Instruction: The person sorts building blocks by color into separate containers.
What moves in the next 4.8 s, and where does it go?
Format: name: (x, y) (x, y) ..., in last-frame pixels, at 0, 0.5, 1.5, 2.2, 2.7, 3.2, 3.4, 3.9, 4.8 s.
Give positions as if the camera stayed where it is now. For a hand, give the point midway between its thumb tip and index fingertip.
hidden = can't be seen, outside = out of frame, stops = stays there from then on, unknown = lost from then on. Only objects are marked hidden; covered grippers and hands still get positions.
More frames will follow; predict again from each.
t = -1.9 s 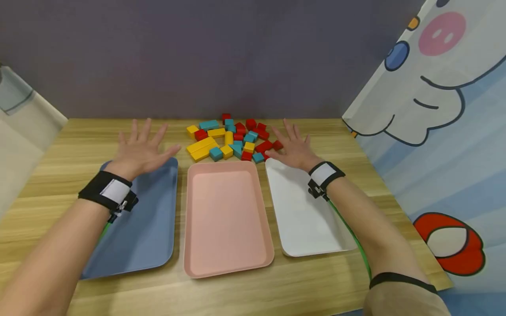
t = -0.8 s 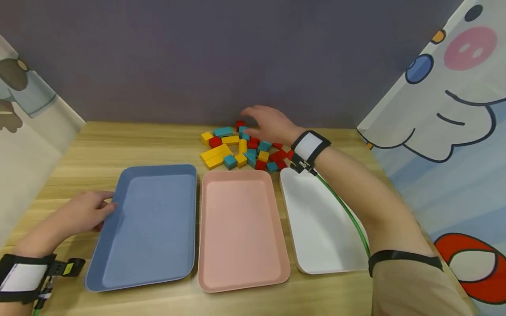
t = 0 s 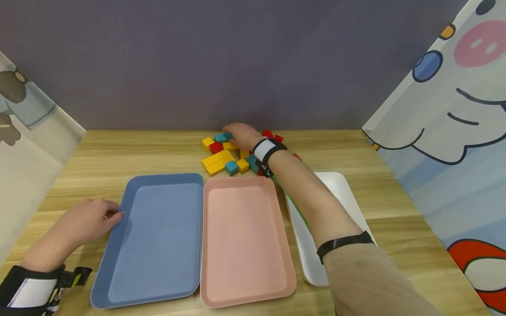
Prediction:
long teal rectangular block: (223, 137) (223, 138) (166, 167) (145, 271) (153, 271) stops
right hand: (226, 136) (225, 137) (167, 171) (148, 274) (154, 259) (206, 153) (231, 136) (242, 136) (246, 134)

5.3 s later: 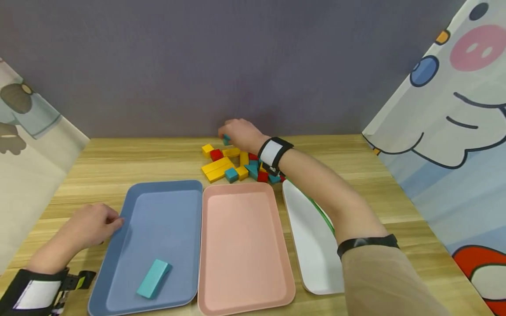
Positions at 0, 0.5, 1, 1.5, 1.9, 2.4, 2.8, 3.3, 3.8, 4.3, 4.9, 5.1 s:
teal cube: (227, 140) (170, 212) (172, 249) (175, 250) stops
teal cylinder: (269, 154) (269, 154) (269, 154) (269, 154) (269, 154) (269, 154) (269, 154) (267, 154) (267, 154) (264, 145) (195, 182) (173, 216)
right hand: (225, 141) (166, 210) (166, 248) (172, 251) (186, 225) (245, 149) (268, 149) (270, 153) (269, 155) (263, 146) (194, 187) (171, 218)

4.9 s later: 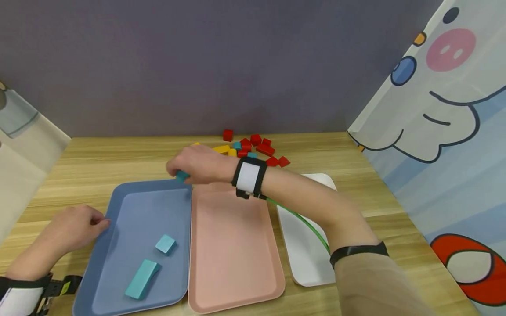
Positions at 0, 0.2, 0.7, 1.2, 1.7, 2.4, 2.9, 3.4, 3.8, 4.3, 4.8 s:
teal cylinder: (182, 176) (159, 211) (157, 230) stops
teal cylinder: (237, 146) (237, 146) (237, 146) (237, 146) hidden hidden (235, 147) (229, 140) (192, 159) (164, 211) (175, 227)
right hand: (181, 182) (157, 213) (152, 232) (157, 228) (195, 164) (234, 146) (236, 148) (227, 142) (189, 161) (162, 213) (173, 233)

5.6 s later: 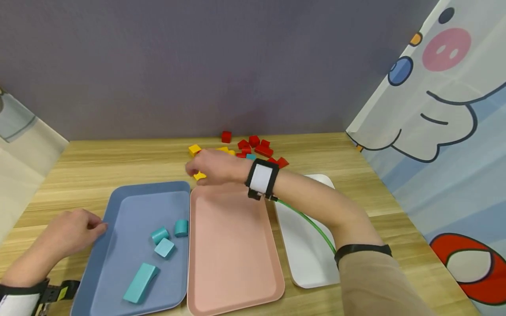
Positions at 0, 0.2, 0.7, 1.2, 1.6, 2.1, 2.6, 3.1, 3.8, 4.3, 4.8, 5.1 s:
teal cube: (251, 157) (251, 157) (251, 157) (246, 152) (241, 145) (175, 186) (134, 262) stops
right hand: (195, 184) (217, 161) (248, 153) (249, 157) (241, 151) (174, 191) (132, 266) (117, 284) (160, 215) (235, 173) (260, 173) (261, 177)

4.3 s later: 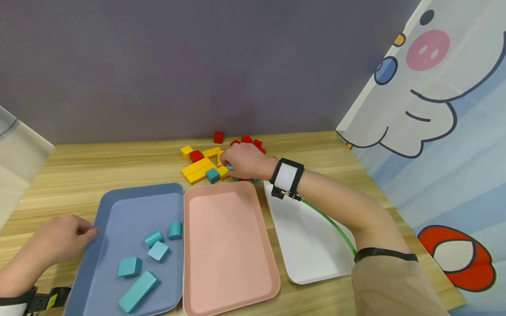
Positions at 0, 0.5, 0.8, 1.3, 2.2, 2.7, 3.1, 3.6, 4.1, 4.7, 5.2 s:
teal cube: (256, 176) (256, 176) (253, 174) (254, 177) (169, 231) (167, 277) (163, 285) (165, 280) stops
right hand: (229, 172) (254, 172) (255, 175) (256, 176) (168, 236) (169, 277) (162, 285) (164, 271) (192, 184) (229, 169) (234, 171)

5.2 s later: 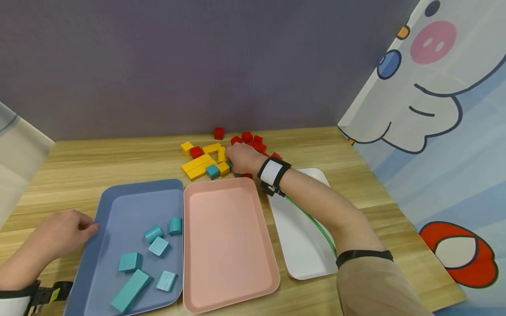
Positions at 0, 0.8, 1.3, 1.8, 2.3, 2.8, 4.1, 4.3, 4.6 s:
teal triangular block: (232, 167) (176, 177) (124, 231) (125, 242) (128, 236) stops
teal cube: (232, 160) (232, 160) (232, 160) (232, 160) (232, 160) (232, 160) (226, 153) (211, 152) (173, 169)
right hand: (235, 167) (179, 180) (124, 225) (121, 240) (165, 184) (228, 153) (226, 154) (210, 155) (174, 174)

